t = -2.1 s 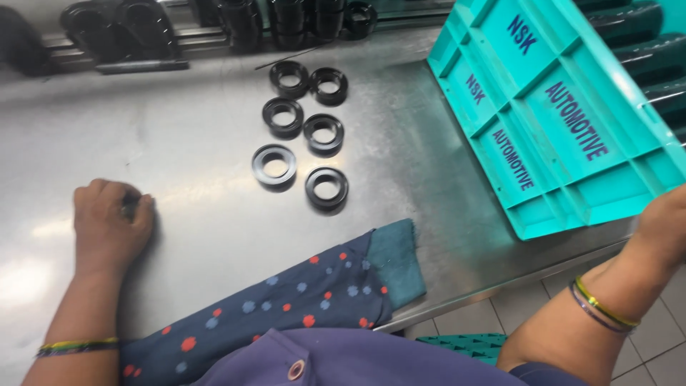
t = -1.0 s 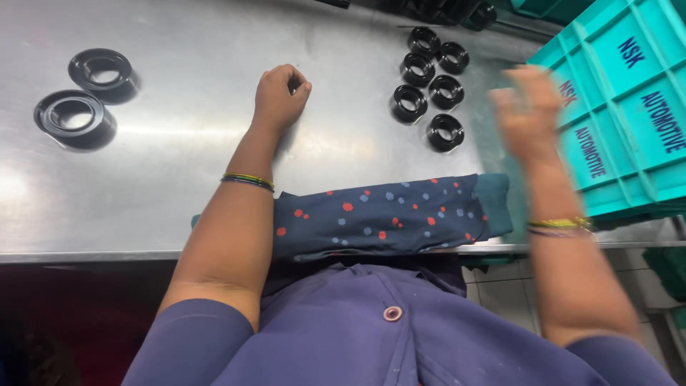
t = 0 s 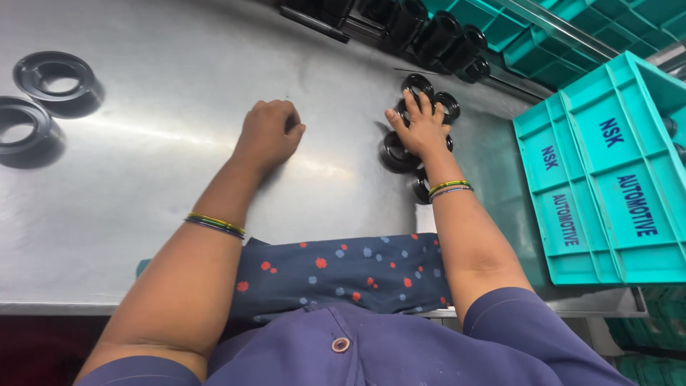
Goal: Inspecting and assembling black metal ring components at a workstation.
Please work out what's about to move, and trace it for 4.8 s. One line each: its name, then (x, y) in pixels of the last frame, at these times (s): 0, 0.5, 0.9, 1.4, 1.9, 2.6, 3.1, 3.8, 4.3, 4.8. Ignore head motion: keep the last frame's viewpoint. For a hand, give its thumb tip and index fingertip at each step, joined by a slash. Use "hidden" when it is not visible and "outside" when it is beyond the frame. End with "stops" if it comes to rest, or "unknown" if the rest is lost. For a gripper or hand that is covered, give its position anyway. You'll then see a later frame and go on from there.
black metal ring: (56, 80) (56, 80) (56, 80) (56, 80) (56, 80) (55, 66) (154, 96) (158, 99) hidden hidden
black metal ring: (17, 129) (17, 129) (17, 129) (17, 129) (17, 129) (53, 135) (78, 140) (97, 150) stops
black metal ring: hidden hidden hidden outside outside outside (9, 102) (38, 95) stops
left hand: (302, 128)/(295, 128) (297, 124)/(290, 126) (300, 114)/(291, 112) (298, 116)/(293, 118) (282, 98)/(278, 96) (57, 50)/outside (144, 95)/(95, 77) (196, 111)/(170, 106) unknown
right hand: (389, 116)/(407, 93) (404, 140)/(411, 121) (405, 132)/(412, 118) outside (257, 234)/(213, 232) (273, 161)/(269, 157) (273, 157)/(266, 151) (315, 137)/(308, 133) (295, 147)/(293, 139) (226, 262)/(211, 239)

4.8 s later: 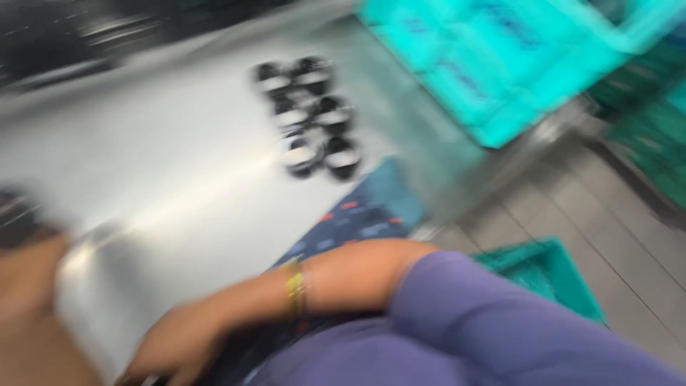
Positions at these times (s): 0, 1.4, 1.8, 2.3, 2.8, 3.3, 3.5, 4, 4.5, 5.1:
black metal ring: hidden (65, 258) (81, 251) (99, 243) (99, 248) (149, 195) (169, 154) (153, 146) stops
black metal ring: outside outside outside outside outside outside outside (3, 269) (57, 255) (81, 256)
left hand: outside (157, 249)/(145, 219) (159, 245)/(153, 220) (161, 244)/(147, 215) (61, 235)/(125, 237) outside (19, 283)/outside (78, 239)/(69, 238) (145, 237)/(124, 212) (152, 247)/(146, 214)
right hand: outside/(136, 383) (128, 212)/(118, 212) (123, 219)/(120, 213) (135, 217)/(122, 203) (142, 206)/(143, 216) (168, 213)/(167, 199) (181, 186)/(171, 171) (147, 226)/(141, 223) (111, 241)/(107, 194) (126, 200)/(121, 213)

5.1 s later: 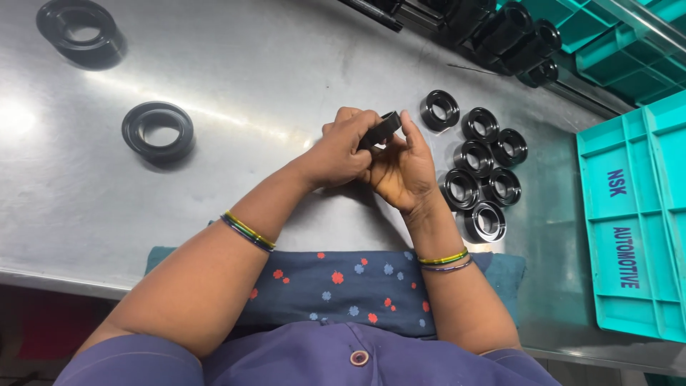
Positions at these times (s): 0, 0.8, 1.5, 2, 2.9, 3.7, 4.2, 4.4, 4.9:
black metal ring: (381, 130) (377, 129) (341, 117) (362, 91) (453, 128) (448, 136) stops
black metal ring: (78, 29) (78, 29) (78, 29) (78, 29) (108, 21) (269, 57) (273, 66) (284, 75) (341, 95)
left hand: (364, 156)/(385, 133) (368, 146)/(381, 129) (319, 83)/(352, 95) (299, 45)/(359, 69) (207, 47)/(141, 13) (294, 84)/(278, 71) (298, 93)/(282, 81) (306, 83)/(294, 79) (341, 89)/(338, 96)
right hand: (401, 116)/(370, 116) (397, 118)/(384, 102) (354, 148)/(363, 131) (348, 122)/(350, 95) (408, 122)/(420, 98) (379, 125)/(382, 102) (378, 125)/(381, 106) (375, 128)/(380, 109) (372, 133)/(384, 114)

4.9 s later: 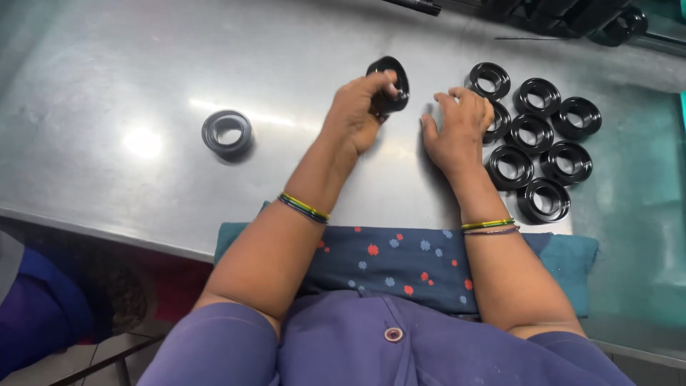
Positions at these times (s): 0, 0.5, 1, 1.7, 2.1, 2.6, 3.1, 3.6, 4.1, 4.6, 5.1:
black metal ring: (227, 133) (227, 133) (227, 133) (227, 133) (227, 133) (227, 133) (227, 133) (227, 133) (227, 133) (255, 129) (399, 97)
black metal ring: (388, 85) (430, 102) (425, 108) (432, 105) (416, 101) (402, 101) (396, 106) (407, 113) (416, 109) (457, 81) (454, 82)
left hand: (388, 79)/(386, 86) (409, 130)/(427, 104) (415, 134)/(427, 110) (423, 132)/(436, 106) (406, 94)/(416, 100) (376, 80)/(409, 82) (349, 73)/(413, 77) (363, 66)/(427, 87) (390, 70)/(407, 75) (352, 101)/(317, 85) (395, 127)/(380, 92)
right hand: (424, 120)/(436, 100) (461, 92)/(413, 105) (440, 101)/(424, 88) (449, 98)/(430, 88) (444, 105)/(428, 103) (410, 129)/(418, 113) (407, 137)/(396, 120) (440, 122)/(417, 102) (409, 135)/(411, 112) (428, 124)/(428, 105) (420, 127)/(422, 109)

